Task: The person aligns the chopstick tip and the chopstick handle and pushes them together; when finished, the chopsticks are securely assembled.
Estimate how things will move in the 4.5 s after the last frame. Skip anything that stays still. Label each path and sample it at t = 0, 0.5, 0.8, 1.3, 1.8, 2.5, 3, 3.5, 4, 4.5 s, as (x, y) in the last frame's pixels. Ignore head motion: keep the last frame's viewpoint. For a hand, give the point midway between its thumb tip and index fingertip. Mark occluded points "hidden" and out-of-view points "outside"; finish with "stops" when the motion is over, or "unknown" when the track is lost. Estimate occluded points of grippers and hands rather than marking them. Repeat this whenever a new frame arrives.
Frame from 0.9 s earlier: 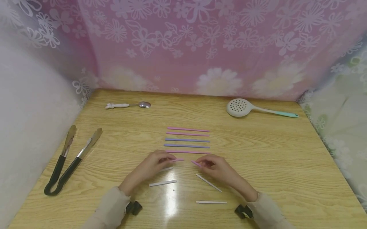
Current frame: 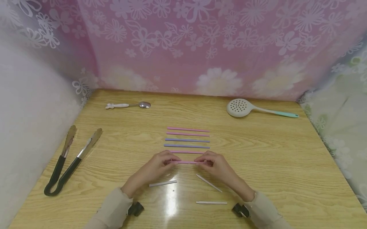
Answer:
left hand: (183, 163) (183, 163) (183, 162) (184, 164) (181, 163) (177, 158) (176, 157) (176, 157) (176, 156) (171, 162)

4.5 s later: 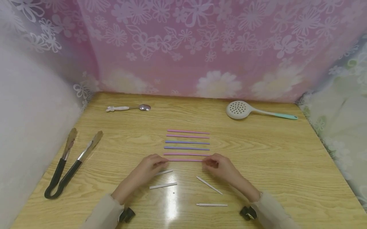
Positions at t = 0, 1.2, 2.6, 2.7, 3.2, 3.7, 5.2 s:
white chopstick handle: (161, 173) (161, 173) (174, 172) (174, 172) (176, 173) (176, 173) (175, 167)
white chopstick tip: (209, 185) (209, 184) (200, 172) (200, 172) (200, 173) (200, 173) (199, 168)
left hand: (171, 163) (167, 173) (181, 173) (181, 173) (183, 174) (183, 175) (178, 167)
right hand: (207, 165) (209, 183) (203, 173) (203, 172) (202, 174) (202, 176) (204, 169)

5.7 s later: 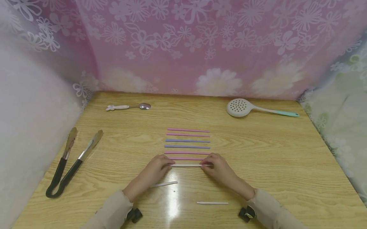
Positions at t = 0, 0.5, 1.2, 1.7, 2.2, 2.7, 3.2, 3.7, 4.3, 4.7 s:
white chopstick handle: (165, 184) (165, 184) (165, 184) (165, 184) (164, 185) (164, 185) (171, 182) (174, 181) (179, 178) (179, 177)
white chopstick tip: (213, 203) (213, 203) (213, 203) (213, 203) (211, 203) (211, 201) (204, 184) (202, 183) (206, 177) (205, 177)
left hand: (177, 165) (177, 165) (176, 164) (175, 177) (176, 184) (176, 183) (181, 180) (183, 180) (189, 177) (188, 177)
right hand: (205, 167) (205, 166) (207, 167) (209, 188) (210, 202) (211, 201) (205, 184) (205, 184) (208, 179) (208, 179)

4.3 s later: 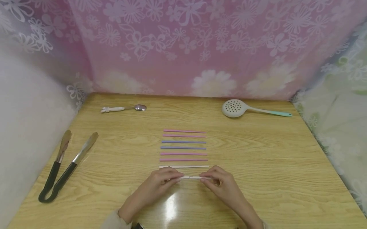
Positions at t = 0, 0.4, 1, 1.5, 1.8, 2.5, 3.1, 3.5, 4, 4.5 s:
left hand: (185, 178) (184, 178) (184, 178) (184, 179) (183, 180) (185, 182) (182, 180) (176, 176) (173, 175) (173, 174)

